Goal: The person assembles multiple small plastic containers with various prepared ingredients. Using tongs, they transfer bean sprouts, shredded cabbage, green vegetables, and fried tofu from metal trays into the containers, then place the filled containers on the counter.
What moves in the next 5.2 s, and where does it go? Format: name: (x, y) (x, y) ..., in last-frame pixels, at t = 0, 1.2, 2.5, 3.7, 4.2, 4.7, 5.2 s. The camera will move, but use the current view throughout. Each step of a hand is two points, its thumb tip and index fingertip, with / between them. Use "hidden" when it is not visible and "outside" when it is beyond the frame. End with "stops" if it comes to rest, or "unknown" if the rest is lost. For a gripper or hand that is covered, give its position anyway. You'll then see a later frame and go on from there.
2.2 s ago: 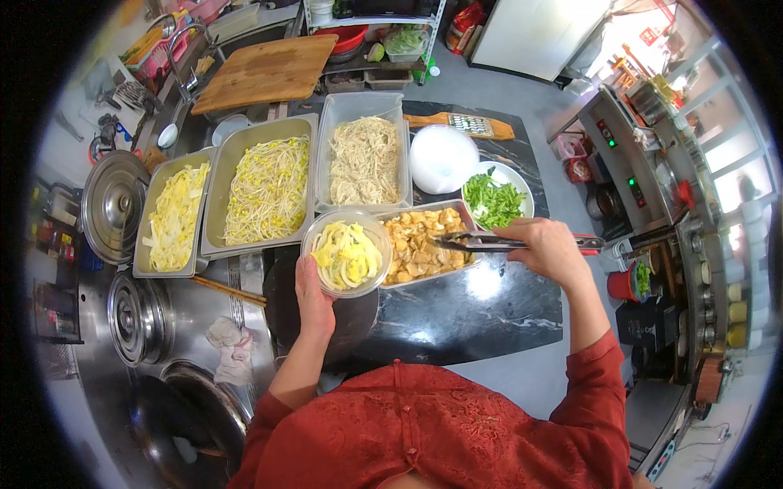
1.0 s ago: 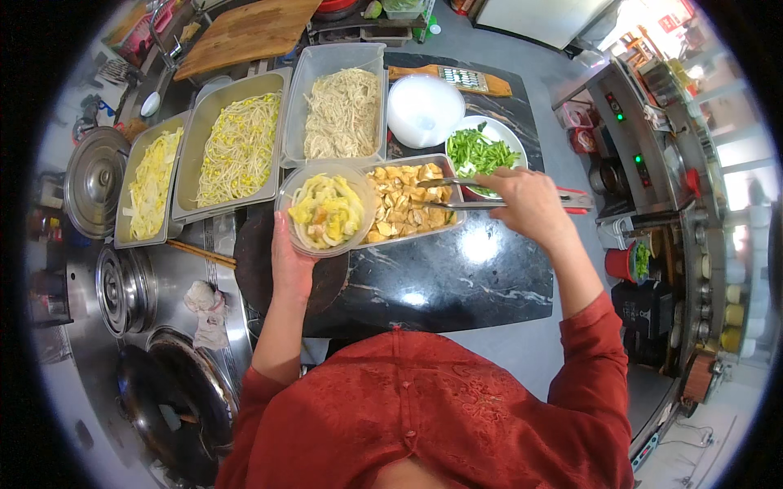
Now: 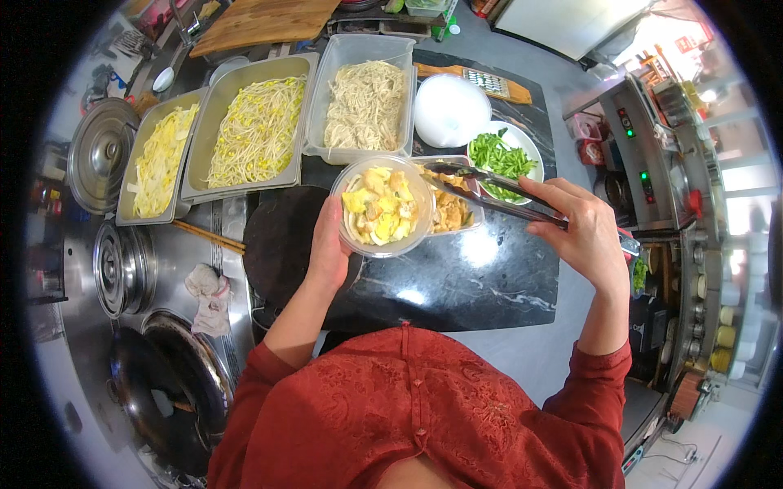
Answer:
metal tongs with red grips: (514, 199) (470, 42) (417, 83) (396, 90) (419, 64) (407, 48) (425, 87)
round clear plastic container: (382, 205) (287, 118) (322, 103) (316, 108) (313, 109) (318, 109) (319, 114)
portion of fried tofu: (389, 189) (292, 112) (321, 78) (311, 83) (307, 83) (313, 86) (318, 90)
bunch of pale noodle-like strips: hidden (373, 38) (294, 105) (297, 110) (312, 116) (318, 116) (298, 111)
left hand: (331, 197)/(351, 185) (235, 127)/(256, 117) (259, 105)/(292, 97) (260, 109)/(294, 103) (252, 115)/(286, 103) (259, 111)/(296, 99) (256, 114)/(291, 107)
right hand: (536, 229)/(528, 180) (492, 62)/(482, 28) (417, 103)/(397, 69) (392, 109)/(382, 76) (422, 81)/(403, 46) (431, 73)/(413, 36) (429, 108)/(401, 69)

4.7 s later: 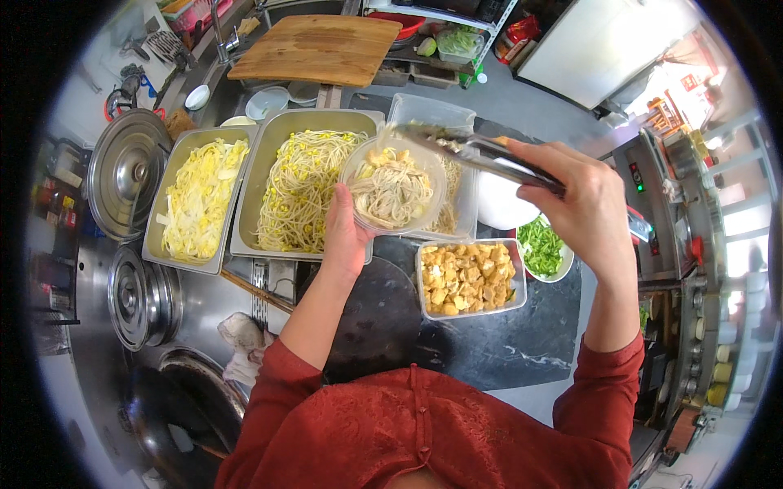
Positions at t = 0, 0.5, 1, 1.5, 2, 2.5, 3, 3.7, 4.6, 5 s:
metal tongs with red grips: (514, 165) (515, 197) (480, 216) (482, 210) (510, 202) (517, 202) (529, 196) (551, 153) (594, 306) (560, 364)
round clear plastic container: (393, 185) (395, 186) (406, 188) (405, 188) (396, 184) (396, 186) (398, 183) (378, 177) (505, 347) (529, 342)
portion of fried tofu: (389, 159) (394, 160) (406, 158) (404, 160) (394, 157) (393, 158) (395, 156) (373, 154) (518, 340) (531, 325)
bunch of pale noodle-like strips: (393, 192) (393, 197) (402, 191) (403, 196) (391, 192) (391, 193) (394, 191) (377, 186) (500, 350) (527, 344)
left hand: (334, 179)/(365, 166) (328, 180)/(357, 171) (344, 178)/(385, 171) (347, 185)/(367, 175) (331, 185)/(363, 170) (337, 188)/(359, 174) (342, 185)/(362, 174) (324, 181)/(346, 170) (477, 317)/(478, 316) (484, 338)/(472, 323)
right hand: (531, 195)/(522, 154) (513, 216)/(497, 177) (475, 235)/(460, 205) (477, 230)/(464, 198) (509, 216)/(494, 186) (526, 218)/(511, 188) (532, 205)/(511, 182) (570, 181)/(562, 131) (583, 330)/(602, 297) (555, 375)/(564, 355)

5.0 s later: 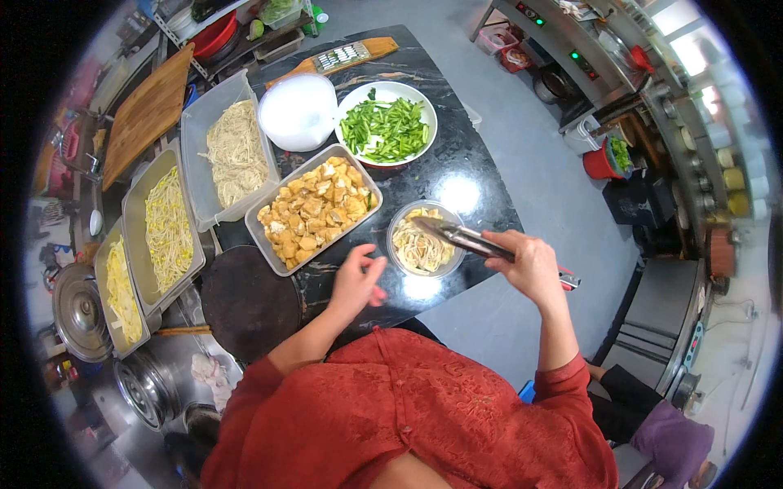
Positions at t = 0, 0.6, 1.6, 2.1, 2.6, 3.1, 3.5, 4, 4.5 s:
metal tongs with red grips: (487, 247) (469, 257) (456, 258) (194, 185) (173, 180) (102, 174) (133, 154) (175, 189) (134, 180)
round clear plastic container: hidden (296, 112) (234, 69) (116, 319) (119, 310) (122, 249) (127, 253) (120, 273) (119, 277)
bunch of bean sprouts: hidden hidden hidden hidden (154, 230) (83, 220) (134, 256) (125, 276) (124, 281)
left hand: (381, 260)/(370, 250) (395, 225)/(391, 223) (201, 90)/(196, 68) (132, 340)/(116, 327) (121, 331)/(117, 326) (113, 273)/(119, 261) (114, 278)/(128, 254) (112, 296)/(115, 285) (115, 300)/(114, 293)
right hand: (489, 264)/(487, 234) (472, 273)/(468, 245) (471, 288)/(464, 242) (205, 207)/(170, 191) (180, 188)/(168, 178) (108, 181)/(103, 161) (144, 164)/(131, 142) (183, 196)/(172, 182) (145, 191)/(131, 166)

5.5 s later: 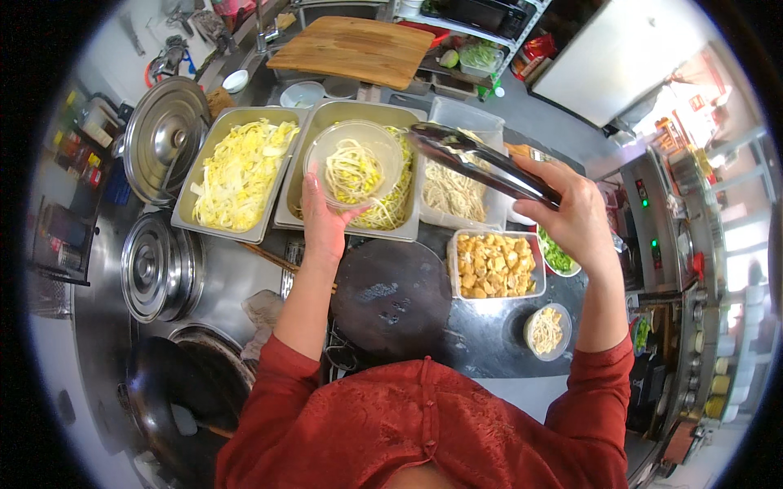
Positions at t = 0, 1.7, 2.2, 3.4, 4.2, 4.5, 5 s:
metal tongs with red grips: (514, 178) (635, 274) (581, 251) (575, 249) (600, 286) (476, 379) (542, 273)
round clear plastic container: (354, 165) (523, 259) (505, 264) (509, 266) (495, 269) (377, 262) (359, 233)
bunch of bean sprouts: (352, 172) (521, 257) (503, 265) (505, 259) (492, 266) (382, 259) (434, 255)
bunch of chopped green vegetables: hidden hidden (551, 235) (491, 273) (478, 271) (385, 268) (358, 248)
left hand: (303, 174)/(321, 160) (500, 236)/(501, 230) (480, 246)/(484, 238) (488, 249)/(485, 240) (463, 257)/(467, 239) (347, 246)/(365, 221) (301, 235)/(319, 215)
right hand: (523, 209)/(523, 160) (629, 290)/(630, 256) (572, 263)/(580, 241) (570, 257)/(572, 241) (598, 316)/(608, 273) (480, 405)/(463, 331) (566, 330)/(559, 260)

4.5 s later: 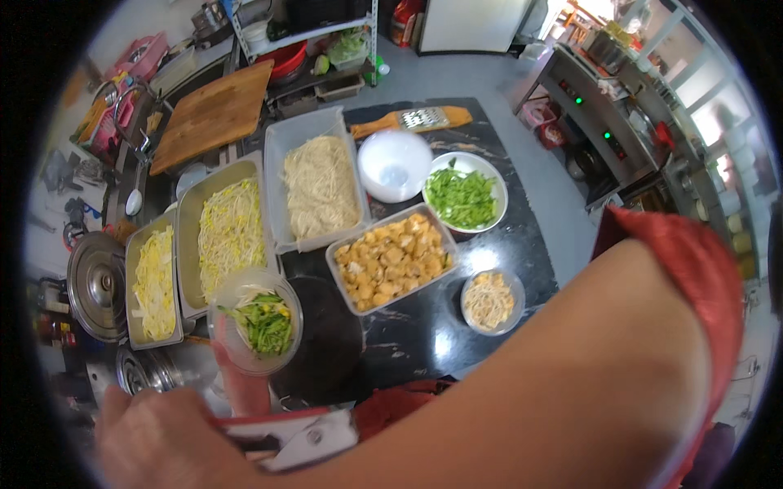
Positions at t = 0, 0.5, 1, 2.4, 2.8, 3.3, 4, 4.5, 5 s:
metal tongs with red grips: (239, 440) (256, 320) (505, 211) (162, 214) (173, 214) (118, 184) (121, 229) (135, 230) (196, 219)
round clear plastic container: (256, 320) (236, 300) (358, 266) (175, 374) (146, 368) (136, 312) (146, 297) (153, 289) (209, 278)
bunch of bean sprouts: (259, 315) (305, 288) (352, 261) (170, 374) (142, 367) (132, 316) hidden hidden hidden
bunch of chopped green vegetables: (264, 323) (239, 314) (358, 272) (180, 375) (149, 369) (143, 314) (147, 284) (159, 293) (217, 276)
bunch of shredded cabbage: hidden hidden hidden hidden (173, 258) (111, 249) (148, 301) (157, 294) (211, 285)
left hand: (216, 322)/(234, 288) (187, 328)/(204, 299) (309, 272)/(318, 249) (168, 412)/(164, 387) (143, 403)/(141, 384) (128, 325)/(129, 322) (130, 321)/(141, 306) (132, 321)/(143, 299) (162, 296)/(192, 269)
right hand: (262, 462)/(202, 401) (312, 380)/(279, 290) (497, 220)/(496, 202) (175, 229)/(153, 215) (179, 223)/(172, 209) (125, 186)/(116, 178) (129, 239)/(118, 226) (143, 239)/(130, 228) (209, 227)/(184, 227)

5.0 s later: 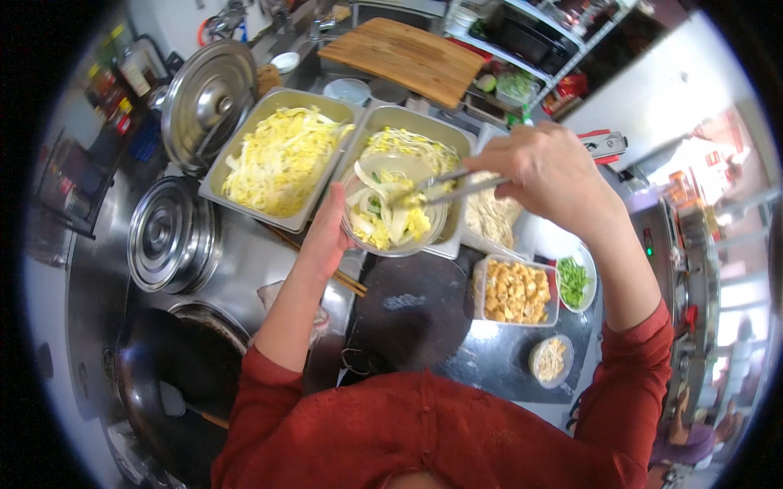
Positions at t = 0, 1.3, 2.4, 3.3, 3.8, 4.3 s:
metal tongs with red grips: (495, 171) (568, 312) (357, 115) (367, 125) (365, 120) (325, 55)
round clear plastic container: (394, 204) (499, 275) (249, 250) (221, 198) (222, 196) (235, 182)
bunch of chopped green vegetables: (376, 202) (493, 274) (245, 253) (218, 199) (219, 198) (231, 187)
bunch of shredded cabbage: (390, 210) (497, 275) (250, 251) (221, 202) (222, 201) (234, 186)
bunch of shredded cabbage: hidden hidden hidden (292, 149) (284, 142) (222, 94)
left hand: (333, 179)/(365, 178) (468, 252)/(478, 246) (209, 279)/(217, 250) (187, 225)/(192, 211) (191, 220)/(193, 209) (204, 203)/(210, 193)
right hand: (499, 186)/(476, 164) (571, 322)/(561, 303) (355, 120)/(350, 119) (366, 141)/(354, 122) (371, 133)/(358, 112) (355, 87)/(339, 47)

